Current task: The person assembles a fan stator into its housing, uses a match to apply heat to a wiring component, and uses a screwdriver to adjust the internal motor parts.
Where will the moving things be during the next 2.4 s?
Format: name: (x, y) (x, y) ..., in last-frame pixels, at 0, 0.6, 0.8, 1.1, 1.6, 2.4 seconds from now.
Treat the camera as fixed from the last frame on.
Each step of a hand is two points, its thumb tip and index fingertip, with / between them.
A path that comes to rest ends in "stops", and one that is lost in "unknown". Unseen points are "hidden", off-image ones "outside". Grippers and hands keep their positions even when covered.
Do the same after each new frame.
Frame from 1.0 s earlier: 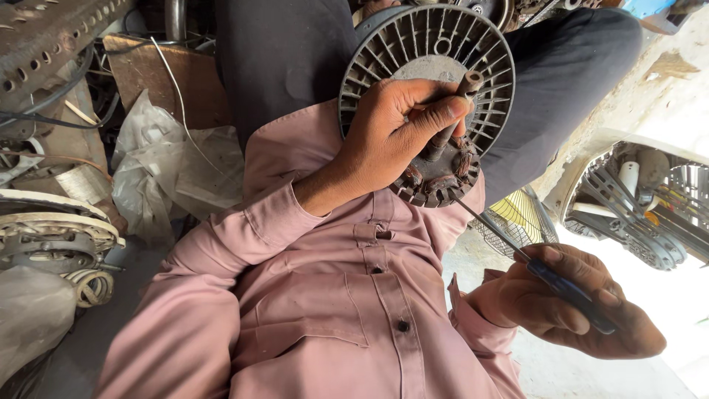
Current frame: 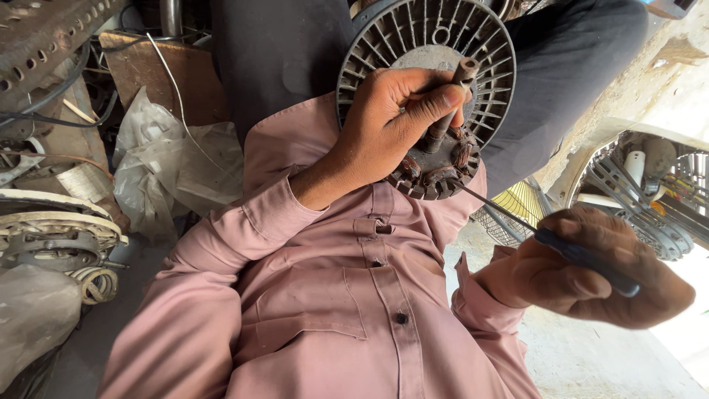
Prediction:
blue-handled screwdriver: (551, 239) (528, 255) (524, 260) (532, 240) (594, 256) (552, 235)
left hand: (458, 94)/(470, 102) (457, 91)/(471, 97) (456, 89)/(472, 95) (453, 91)/(466, 100) (479, 190)/(496, 174) (419, 170)/(449, 163)
right hand: (578, 277)/(635, 251) (542, 293)/(583, 267) (541, 301)/(568, 257) (558, 282)/(590, 256) (630, 303)/(637, 276) (557, 253)/(586, 242)

